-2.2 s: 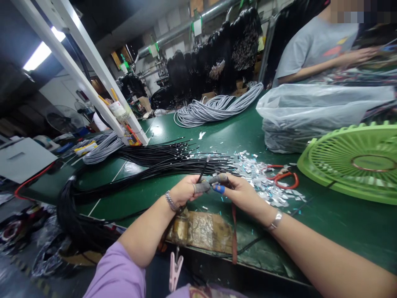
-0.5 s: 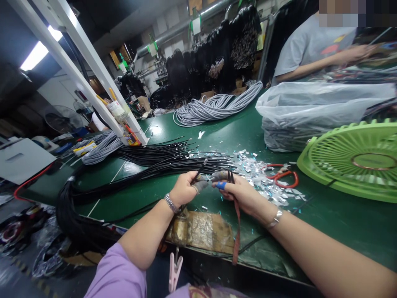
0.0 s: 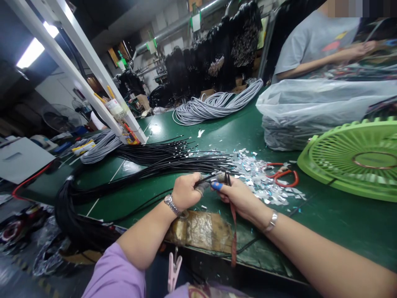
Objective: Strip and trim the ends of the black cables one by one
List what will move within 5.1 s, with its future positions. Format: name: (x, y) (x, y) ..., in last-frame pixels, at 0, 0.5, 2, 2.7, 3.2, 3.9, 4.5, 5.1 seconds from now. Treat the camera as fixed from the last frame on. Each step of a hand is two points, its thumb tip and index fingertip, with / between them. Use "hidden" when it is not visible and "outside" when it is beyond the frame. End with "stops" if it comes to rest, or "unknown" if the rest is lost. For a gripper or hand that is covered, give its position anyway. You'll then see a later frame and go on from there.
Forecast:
black cable: (202, 180) (193, 174) (198, 175) (199, 177) (199, 178) (201, 177) (199, 173) (190, 170)
left hand: (208, 185)/(202, 190) (209, 174)/(199, 181) (217, 183)/(205, 188) (216, 188)/(205, 190) (215, 189)/(205, 189) (216, 190)/(206, 189) (213, 185)/(202, 185) (204, 173)/(198, 180)
right hand: (207, 184)/(214, 184) (209, 182)/(215, 185) (224, 176)/(216, 171) (222, 188)/(218, 184) (222, 188)/(216, 183) (222, 187)/(217, 185) (220, 184)/(212, 181) (223, 182)/(211, 176)

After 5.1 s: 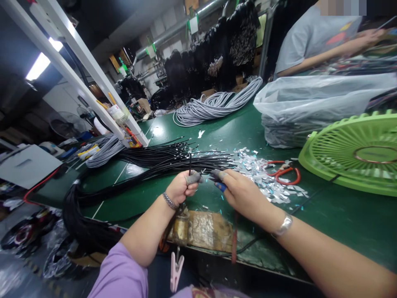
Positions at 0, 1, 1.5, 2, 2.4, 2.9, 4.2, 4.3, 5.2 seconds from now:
black cable: (190, 171) (197, 174) (199, 176) (195, 176) (198, 179) (204, 181) outside outside (151, 296)
small black snips with red strap: hidden (232, 176) (228, 178) (227, 177) (224, 184) (227, 183) hidden hidden (203, 279)
left hand: (204, 173)/(199, 180) (211, 181)/(203, 184) (216, 184)/(204, 184) (208, 180)/(202, 182) (208, 183)/(203, 186) (211, 189)/(209, 188) outside outside outside
right hand: (223, 181)/(211, 176) (212, 178)/(216, 169) (208, 185)/(213, 175) (210, 184)/(213, 175) (211, 191)/(212, 178) (210, 184)/(213, 172) outside outside (184, 285)/outside

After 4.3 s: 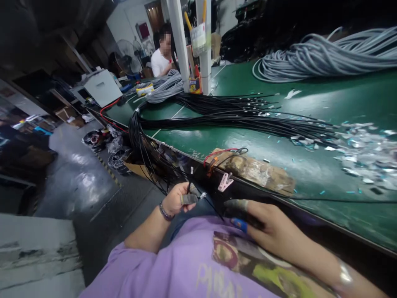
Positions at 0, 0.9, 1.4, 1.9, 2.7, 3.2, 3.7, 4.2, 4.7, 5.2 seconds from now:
black cable: (189, 187) (197, 186) (200, 177) (206, 178) (207, 186) (209, 196) (203, 192) (192, 187) (207, 203) (206, 202)
small black snips with red strap: hidden (246, 195) (236, 194) (234, 193) (238, 195) hidden hidden hidden hidden hidden
left hand: (199, 197)/(195, 197) (213, 206)/(210, 203) (216, 187)/(212, 187) (219, 189)/(214, 189) (219, 198)/(212, 197) (222, 208)/(212, 211) (216, 200)/(211, 205) (209, 191)/(203, 195) (207, 200)/(209, 196) (205, 198)/(208, 195)
right hand: (234, 219)/(227, 216) (229, 190)/(234, 205) (233, 174)/(230, 192) (229, 174)/(225, 185) (235, 182)/(231, 194) (215, 202)/(220, 205) (216, 201)/(220, 204) (218, 206)/(213, 204) (217, 204)/(210, 204) (216, 202)/(208, 201)

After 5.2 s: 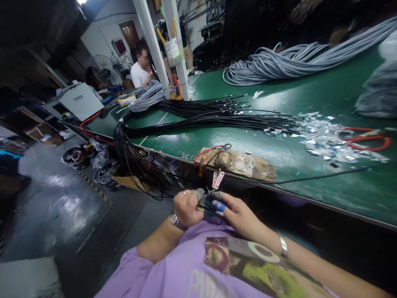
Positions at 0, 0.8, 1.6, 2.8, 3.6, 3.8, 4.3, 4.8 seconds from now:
black cable: (202, 204) (189, 191) (195, 202) (196, 198) (201, 208) stops
left hand: (201, 199)/(202, 195) (207, 195)/(199, 198) (214, 212)/(210, 214) (217, 207)/(206, 208) (206, 212)/(206, 214) (210, 212)/(207, 213) (216, 220)/(206, 222) (220, 215)/(209, 212)
right hand: (211, 201)/(204, 202) (210, 203)/(203, 207) (210, 203)/(214, 208) (220, 200)/(214, 209) (221, 205)/(222, 210) (221, 206)/(224, 211) (221, 201)/(222, 204) (214, 206)/(215, 203)

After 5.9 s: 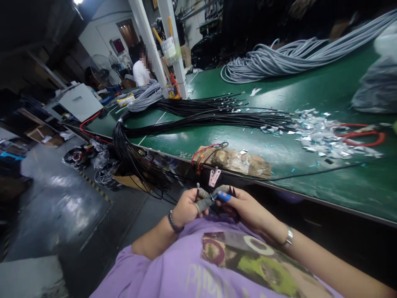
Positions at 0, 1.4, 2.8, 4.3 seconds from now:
left hand: (219, 201)/(210, 203) (217, 199)/(209, 203) (221, 206)/(209, 208) (223, 205)/(207, 211)

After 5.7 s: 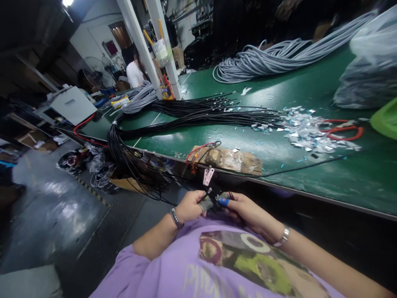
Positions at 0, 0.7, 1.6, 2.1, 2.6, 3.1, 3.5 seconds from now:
black cable: (203, 198) (200, 190) (195, 194) (199, 197) stops
left hand: (217, 203)/(208, 206) (219, 194)/(208, 202) (212, 195)/(204, 203) (218, 201)/(206, 206) stops
right hand: (215, 200)/(224, 206) (230, 203)/(224, 205) (218, 192)/(224, 202) (212, 201)/(222, 205) (215, 192)/(227, 209) (217, 203)/(218, 206) (229, 201)/(219, 200)

